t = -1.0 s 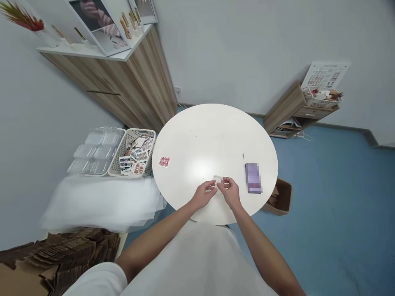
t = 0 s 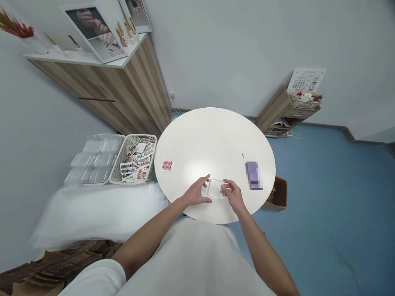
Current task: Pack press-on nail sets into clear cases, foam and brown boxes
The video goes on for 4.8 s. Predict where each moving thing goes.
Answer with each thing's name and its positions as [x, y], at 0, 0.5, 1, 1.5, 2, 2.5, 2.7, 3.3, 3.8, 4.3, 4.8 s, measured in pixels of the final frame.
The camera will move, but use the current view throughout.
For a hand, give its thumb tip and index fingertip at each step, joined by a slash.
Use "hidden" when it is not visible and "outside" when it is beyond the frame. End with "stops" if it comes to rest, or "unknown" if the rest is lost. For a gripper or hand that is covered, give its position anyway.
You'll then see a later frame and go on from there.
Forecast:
clear plastic hinged case: [216, 189] [214, 190] [215, 191] [214, 188] [215, 187] [215, 183] [214, 183] [215, 184] [216, 184] [216, 179] [216, 179]
left hand: [212, 204]/[210, 176] [210, 201]/[211, 181] [213, 204]/[212, 182] [214, 202]/[212, 180] [211, 197]/[210, 185] [212, 199]/[211, 190] [211, 198]/[208, 187] [209, 197]/[209, 187] [212, 198]/[210, 189] [213, 196]/[209, 186] [203, 198]/[201, 191]
right hand: [223, 186]/[224, 182] [218, 204]/[219, 182] [222, 203]/[219, 192] [223, 199]/[220, 188] [223, 184]/[222, 183] [228, 177]/[222, 179] [222, 194]/[223, 185] [220, 199]/[221, 187] [222, 198]/[223, 189] [221, 195]/[221, 186] [223, 195]/[224, 185]

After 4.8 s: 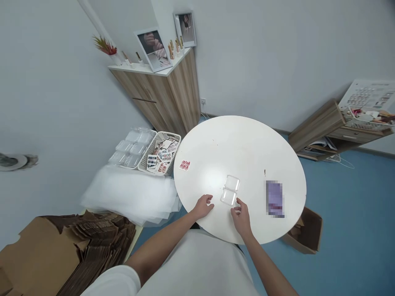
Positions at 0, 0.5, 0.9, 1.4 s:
left hand: [213, 206]/[212, 198] [181, 180]/[185, 173] [178, 169]/[184, 163] [179, 170]/[185, 163]
right hand: [234, 209]/[237, 199] [201, 191]/[202, 183] [190, 176]/[193, 165] [188, 174]/[191, 164]

